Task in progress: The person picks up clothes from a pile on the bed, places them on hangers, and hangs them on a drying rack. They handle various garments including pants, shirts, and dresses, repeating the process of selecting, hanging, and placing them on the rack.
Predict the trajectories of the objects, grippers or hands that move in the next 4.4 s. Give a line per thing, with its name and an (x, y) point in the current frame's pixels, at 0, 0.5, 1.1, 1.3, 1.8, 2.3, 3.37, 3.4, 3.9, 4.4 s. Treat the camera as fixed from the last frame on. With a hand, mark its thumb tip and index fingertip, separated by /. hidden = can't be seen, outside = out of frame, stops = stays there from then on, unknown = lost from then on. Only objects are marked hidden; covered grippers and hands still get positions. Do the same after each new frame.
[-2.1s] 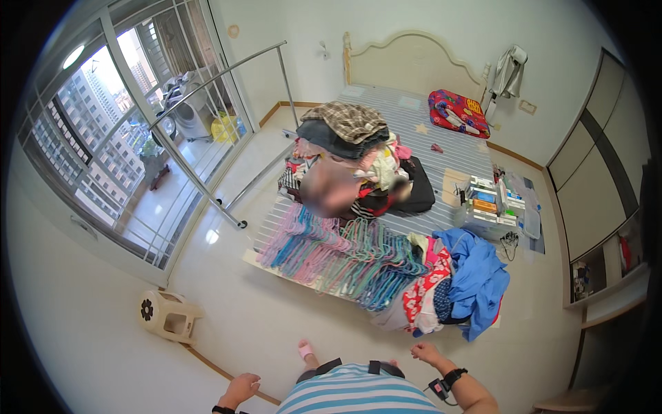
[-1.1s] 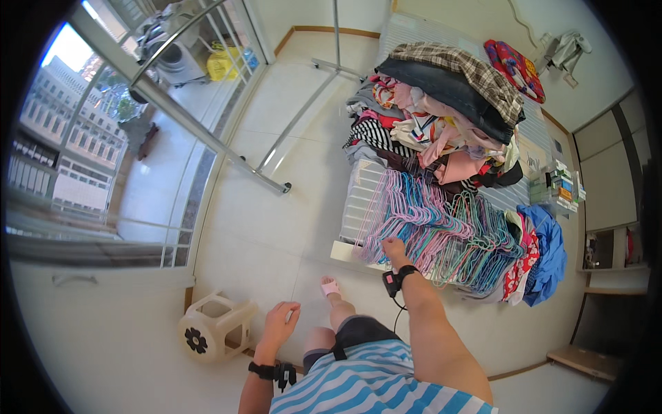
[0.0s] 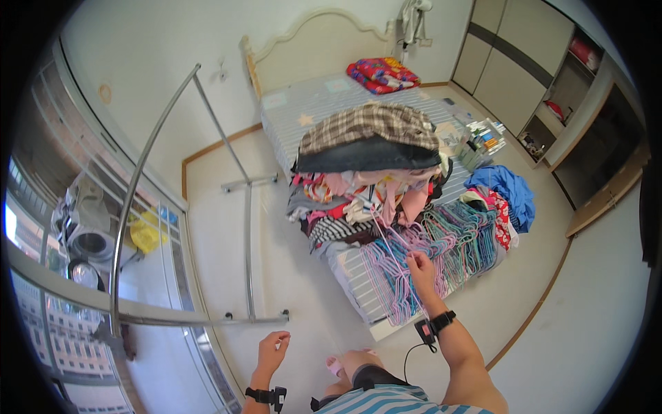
brown plaid shorts: (370, 126) (370, 126) (368, 124) (351, 120) (272, 147) (252, 203) (233, 222) (233, 222) (259, 219) (256, 226)
pink plastic hanger: (398, 254) (417, 164) (411, 154) (404, 114) (245, 126) (244, 145) (268, 163) (268, 163) (272, 168) (269, 174)
left hand: (287, 338)/(288, 334) (287, 247)/(288, 244) (296, 197)/(299, 195) (282, 189)/(285, 186) (252, 165)/(227, 135) (212, 193)/(203, 181) (204, 204)/(201, 194) (204, 204)/(202, 194) (226, 207)/(225, 193) (228, 211)/(224, 204)
right hand: (408, 258)/(408, 257) (436, 153)/(428, 153) (425, 141)/(428, 139) (415, 117)/(414, 111) (269, 114)/(266, 116) (272, 126)/(267, 128) (292, 143)/(288, 142) (291, 145)/(287, 144) (264, 163)/(260, 163) (262, 168)/(258, 169)

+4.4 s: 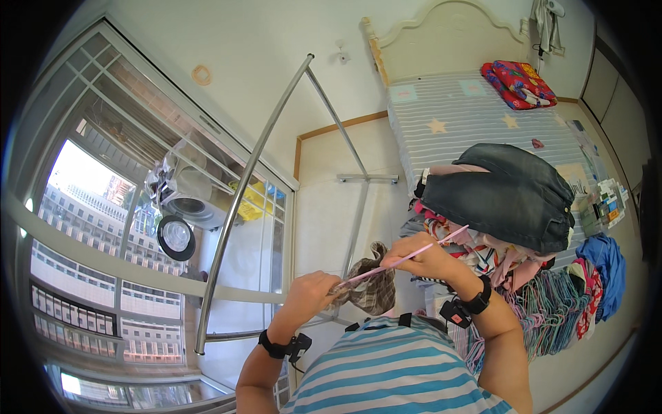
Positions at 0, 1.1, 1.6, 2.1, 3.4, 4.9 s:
brown plaid shorts: (367, 287) (359, 291) (346, 279) (365, 274) (443, 278) (441, 176)
pink plastic hanger: (395, 263) (381, 250) (355, 239) (367, 242) (471, 271) (448, 122)
left hand: (342, 290)/(338, 283) (349, 275)/(343, 272) (334, 264)/(333, 253) (329, 261)/(327, 256) (454, 275)/(458, 267) (418, 128)/(411, 131)
right hand: (388, 266)/(384, 264) (350, 263)/(354, 237) (361, 278)/(362, 261) (425, 263)/(426, 250) (465, 300)/(476, 289) (481, 197)/(483, 200)

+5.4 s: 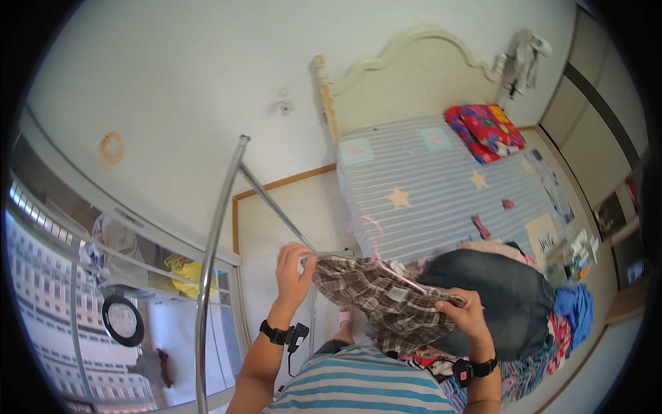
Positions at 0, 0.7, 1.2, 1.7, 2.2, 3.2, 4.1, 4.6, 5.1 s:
brown plaid shorts: (385, 300) (379, 285) (376, 290) (432, 310) stops
dark denim jeans: (494, 295) (494, 295) (494, 295) (494, 295) (494, 295) (520, 300) (500, 333) (502, 355) (518, 364)
pink plastic hanger: (383, 267) (364, 262) (348, 268) (346, 256) stops
left hand: (315, 257)/(307, 252) (311, 327)/(291, 306) (324, 352)/(303, 335) (415, 279)/(418, 268) (488, 295)/(491, 290) (498, 317)/(502, 314) (499, 327)/(508, 334) (525, 337)/(533, 342) (527, 360)/(533, 363)
right hand: (437, 304)/(438, 301) (408, 263)/(407, 263) (389, 268)/(389, 268) (419, 273)/(418, 257) (486, 299)/(488, 290) (533, 332)/(535, 329) (513, 374)/(524, 353) (484, 399)/(493, 392) (481, 398)/(482, 395)

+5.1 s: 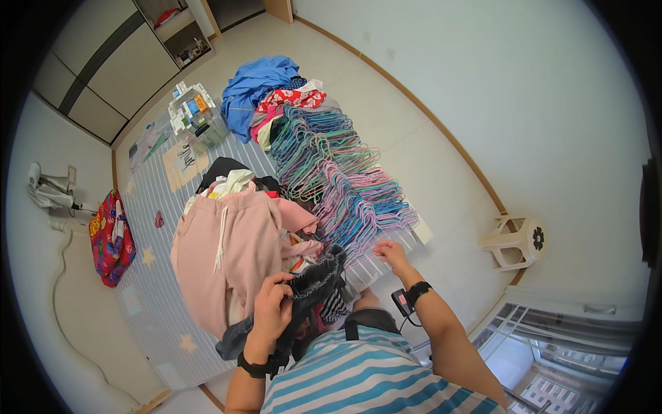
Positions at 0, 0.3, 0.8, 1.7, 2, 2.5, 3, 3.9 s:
dark denim jeans: (300, 295) (319, 264) (323, 255) (312, 280) (309, 307) (297, 324) (299, 335) (301, 335)
pink plastic hanger: hidden hidden (378, 248) (362, 246) (353, 227) (348, 286) (310, 294) (302, 311)
left hand: (287, 297)/(288, 292) (310, 266)/(312, 259) (310, 261)/(313, 250) (301, 296)/(299, 284) (291, 333)/(294, 318) (277, 360)/(279, 352) (280, 359)/(278, 354) (281, 375)/(268, 360)
right hand: (379, 248)/(376, 244) (379, 234)/(378, 234) (382, 239)/(380, 242) (374, 253)/(384, 249) (371, 243)/(365, 232) (367, 283)/(362, 276) (299, 327)/(300, 317) (294, 308)/(293, 306)

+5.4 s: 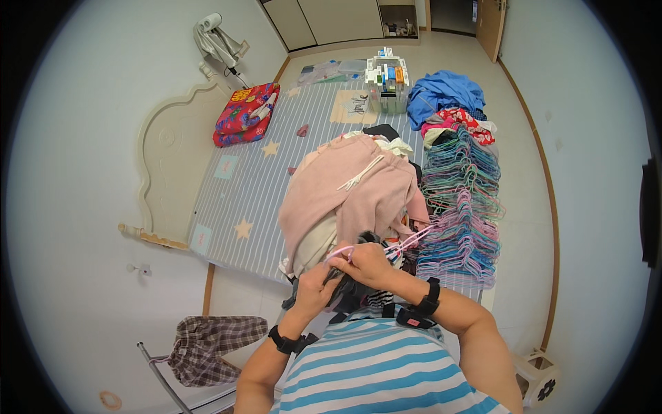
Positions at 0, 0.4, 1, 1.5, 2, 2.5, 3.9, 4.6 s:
dark denim jeans: (346, 282) (342, 278) (329, 280) (336, 276) (335, 286) (342, 274) (321, 311) (262, 338)
pink plastic hanger: (378, 249) (350, 241) (325, 233) (318, 247) (319, 264) (317, 255) (259, 323) (198, 361)
left hand: (339, 275)/(338, 263) (318, 262)/(316, 254) (286, 256)/(279, 249) (273, 266)/(266, 255) (300, 279)/(300, 262) (274, 295)/(269, 280) (259, 349)/(243, 344) (205, 386)/(193, 386)
right hand: (331, 267)/(338, 260) (356, 270)/(356, 252) (374, 269)/(375, 259) (394, 256)/(387, 225) (361, 273)/(350, 262) (304, 265)/(305, 262) (312, 294)/(296, 285) (223, 344)/(222, 336)

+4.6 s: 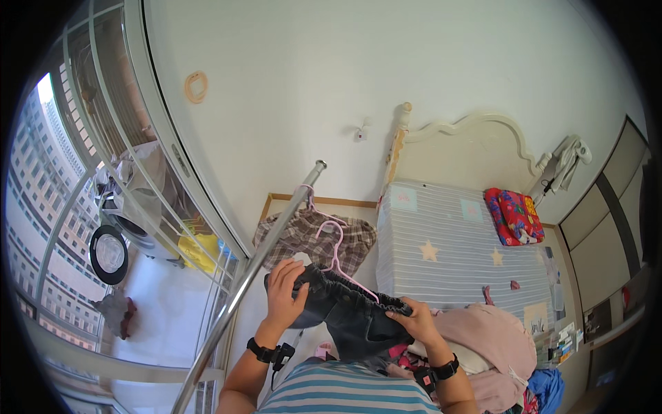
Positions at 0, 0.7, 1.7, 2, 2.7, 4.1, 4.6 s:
dark denim jeans: (346, 310) (333, 269) (316, 256) (303, 254) (303, 254) hidden hidden
pink drawstring pants: (494, 347) (494, 347) (494, 347) (494, 347) (494, 347) (489, 366) (477, 366)
pink plastic hanger: (339, 269) (316, 232) (312, 221) (300, 217) (300, 217) hidden hidden
left hand: (308, 285)/(304, 270) (302, 258)/(298, 243) (337, 256)/(337, 246) (381, 281)/(384, 278) (458, 377)/(460, 377) (500, 360)/(512, 351) (494, 361)/(494, 362)
right hand: (388, 315)/(393, 309) (356, 267)/(362, 260) (355, 271)/(362, 258) (388, 296)/(391, 288) (463, 388)/(464, 384) (498, 378)/(504, 373) (476, 398)/(480, 397)

